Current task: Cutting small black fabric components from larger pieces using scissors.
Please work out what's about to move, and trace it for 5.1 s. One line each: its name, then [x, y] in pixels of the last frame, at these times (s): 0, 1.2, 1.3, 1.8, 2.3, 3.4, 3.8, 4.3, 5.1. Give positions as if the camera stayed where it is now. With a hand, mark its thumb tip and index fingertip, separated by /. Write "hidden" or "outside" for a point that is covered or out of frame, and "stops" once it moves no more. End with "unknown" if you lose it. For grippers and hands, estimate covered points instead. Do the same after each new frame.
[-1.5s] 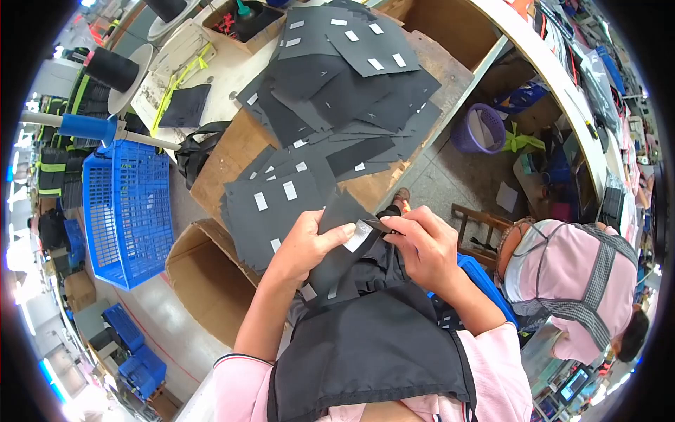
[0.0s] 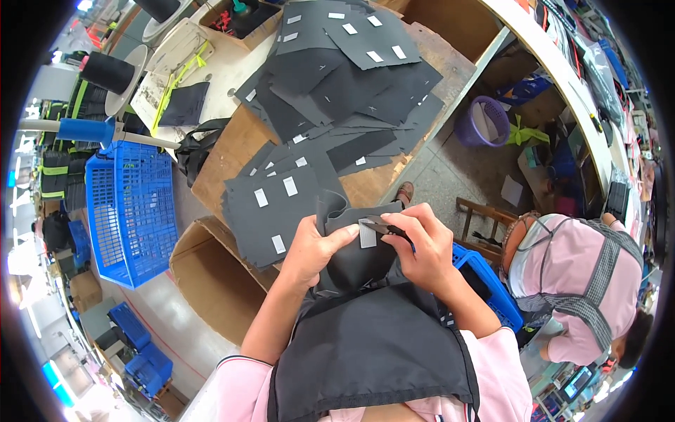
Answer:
black thread snips with orange cord: [382, 227] [420, 179] [401, 194] [383, 228] [377, 232] [375, 232] [376, 206] [371, 229] [390, 208]
black fabric panel with four silver tabs: [356, 248] [348, 187] [358, 208] [339, 246] [340, 251] [336, 253] [338, 253] [337, 255] [356, 254]
left hand: [356, 226]/[356, 222] [286, 211]/[232, 168] [354, 212]/[306, 135] [350, 217]/[351, 210] [350, 227]/[350, 216] [349, 232]/[348, 222] [346, 228]/[345, 218] [350, 233]/[350, 222] [348, 222]/[350, 214]
right hand: [390, 236]/[391, 217] [401, 183]/[406, 188] [380, 210]/[382, 205] [386, 236]/[390, 214] [381, 241]/[384, 222] [382, 241]/[384, 224] [379, 226]/[383, 208] [380, 236]/[379, 221] [373, 225]/[375, 223]

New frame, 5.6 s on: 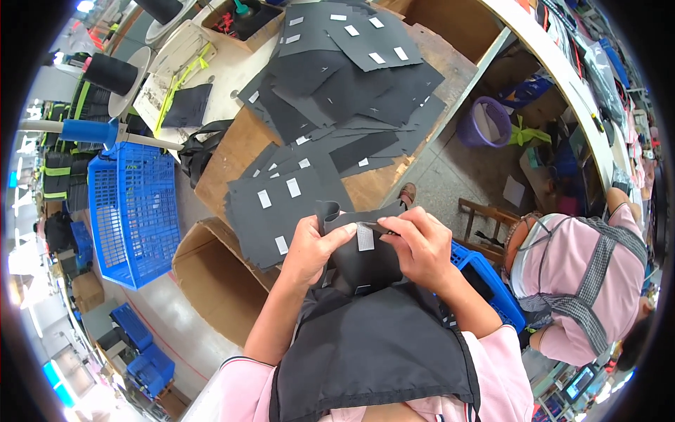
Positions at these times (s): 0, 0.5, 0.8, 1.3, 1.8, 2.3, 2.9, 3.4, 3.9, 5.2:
black thread snips with orange cord: [382, 229] [384, 228] [410, 212] [362, 205] [378, 78] [418, 174] [440, 190] [382, 226] [380, 231] [386, 229]
black fabric panel with four silver tabs: [360, 253] [361, 250] [354, 242] [329, 234] [289, 202] [282, 204] stops
black fabric panel with four silver tabs: [374, 42] [374, 42] [374, 42] [374, 42] [374, 32] [314, 124] [327, 258] [338, 274] [330, 273] [346, 262]
left hand: [352, 228]/[352, 224] [349, 233]/[351, 221] [346, 228]/[343, 213] [324, 218]/[316, 202] [250, 206]/[212, 189] [283, 154]/[249, 119] [360, 223]/[350, 201] [371, 238]/[359, 215] [367, 243]/[356, 228] [347, 225]/[347, 217]
right hand: [386, 238]/[387, 220] [391, 235]/[389, 221] [398, 217]/[399, 202] [370, 207]/[368, 194] [383, 79]/[384, 68] [409, 173]/[381, 159] [422, 196]/[411, 178] [380, 231]/[383, 214] [381, 234]/[382, 218] [385, 238]/[387, 219]

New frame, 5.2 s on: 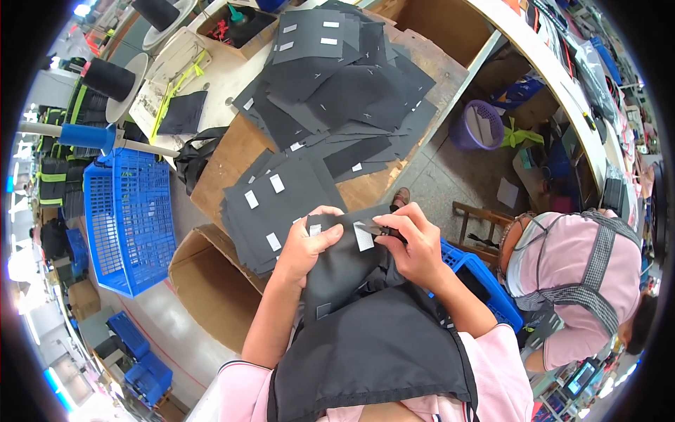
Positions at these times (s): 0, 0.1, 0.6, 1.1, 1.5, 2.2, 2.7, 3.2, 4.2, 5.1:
black thread snips with orange cord: [381, 230] [389, 231] [384, 231] [385, 240] [396, 234] [397, 207] [378, 220] [378, 240] [374, 237] [379, 222]
black fabric panel with four silver tabs: [342, 261] [341, 264] [339, 264] [335, 266] [336, 265] [326, 203] [354, 263] [335, 268] [332, 266] [316, 270]
left hand: [343, 227]/[342, 220] [340, 230]/[340, 218] [342, 232]/[345, 215] [346, 236]/[348, 215] [344, 237]/[350, 214] [282, 198]/[266, 183] [357, 257]/[356, 235] [358, 245]/[354, 226] [354, 244]/[346, 225] [349, 242]/[347, 227]
right hand: [380, 239]/[382, 221] [382, 243]/[386, 222] [391, 242]/[387, 228] [393, 247]/[388, 229] [395, 243]/[394, 226] [381, 210]/[386, 226] [362, 236]/[364, 225] [381, 247]/[382, 229] [375, 243]/[377, 225] [380, 229]/[379, 214]

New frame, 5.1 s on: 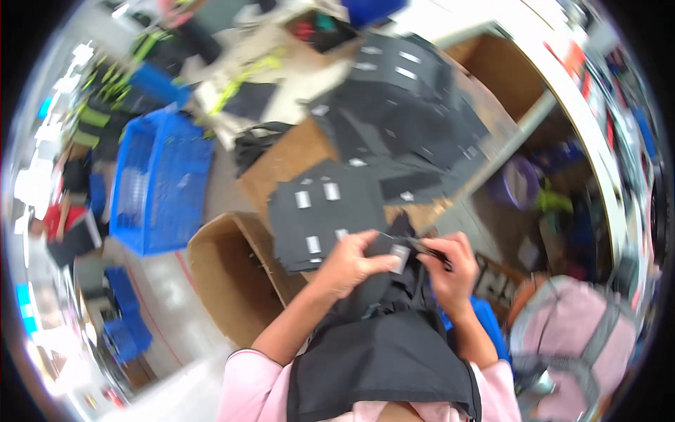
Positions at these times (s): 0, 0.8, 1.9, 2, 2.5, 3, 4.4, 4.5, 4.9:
black thread snips with orange cord: [427, 250] [375, 221] [400, 251] [391, 252] [408, 248] [456, 161] [451, 266] [451, 265] [456, 268]
black fabric panel with four silver tabs: [380, 274] [367, 259] [376, 271] [378, 272] [376, 268] [335, 204] [338, 208] stops
black fabric panel with four silver tabs: [416, 127] [416, 127] [416, 127] [416, 127] [416, 127] [416, 127] [405, 276] [406, 279] [406, 282]
left hand: [398, 261]/[397, 248] [361, 238]/[359, 229] [356, 237]/[361, 243] [359, 239]/[364, 242] [355, 239]/[360, 237] [303, 202]/[278, 173] [430, 242]/[427, 242] [433, 247]/[430, 245] [436, 254]/[433, 252]
right hand: [425, 256]/[429, 243] [375, 224]/[373, 215] [396, 257]/[396, 241] [392, 256]/[390, 242] [401, 250]/[402, 236] [443, 160]/[441, 166] [446, 272]/[462, 259] [447, 270]/[459, 259] [452, 273]/[461, 266]

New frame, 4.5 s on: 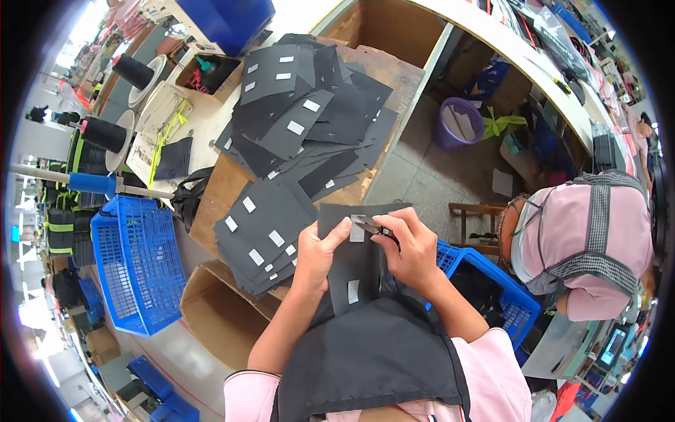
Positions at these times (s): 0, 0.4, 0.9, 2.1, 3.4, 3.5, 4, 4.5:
black thread snips with orange cord: [377, 229] [384, 230] [414, 208] [389, 237] [382, 246] [382, 244] [379, 258] [380, 259]
black fabric panel with four silver tabs: [356, 260] [358, 263] [363, 249] [364, 263] [359, 264] [354, 274] [346, 271] [346, 271]
left hand: [348, 220]/[348, 219] [355, 225]/[355, 225] [344, 213]/[345, 213] [363, 237]/[364, 235] [371, 258]/[369, 210] [371, 261]/[372, 238] [341, 223]/[345, 232] [341, 224]/[345, 232]
right hand: [378, 235]/[380, 219] [385, 236]/[386, 225] [399, 212]/[397, 196] [392, 242]/[395, 229] [375, 261]/[379, 249] [374, 257]/[379, 246] [377, 266]/[380, 246] [380, 266]/[381, 249]

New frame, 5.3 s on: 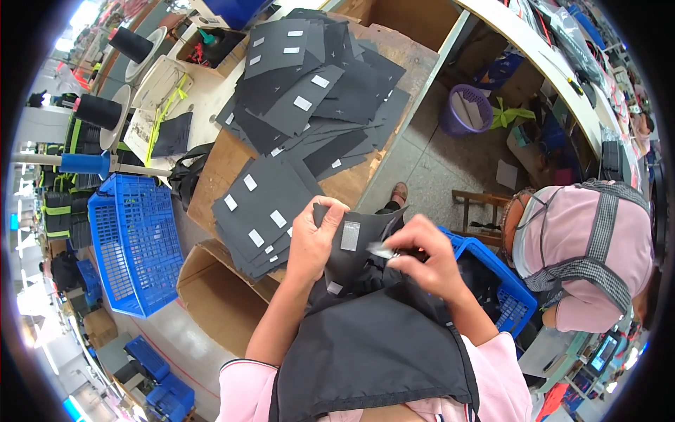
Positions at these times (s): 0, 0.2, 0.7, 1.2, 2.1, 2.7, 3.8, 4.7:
black thread snips with orange cord: [384, 251] [404, 217] [408, 219] [397, 227] [403, 181] [321, 61] [383, 160] [370, 201]
black fabric panel with four silver tabs: [351, 250] [355, 251] [356, 248] [357, 246] [284, 217] [276, 207] [260, 211] [260, 211]
black fabric panel with four silver tabs: [274, 45] [274, 45] [274, 45] [274, 45] [274, 45] [264, 38] [309, 226] [292, 223]
left hand: [342, 204]/[343, 211] [342, 204]/[347, 206] [351, 222]/[353, 224] [353, 224]/[356, 223] [260, 194]/[261, 190] [253, 214]/[221, 194] [323, 230]/[335, 182] [315, 199]/[318, 190]
right hand: [391, 264]/[391, 244] [391, 233]/[387, 215] [390, 222]/[401, 198] [391, 233]/[392, 215] [390, 187]/[394, 168] [305, 57]/[316, 58] [374, 172]/[366, 159] [358, 202]/[358, 181]

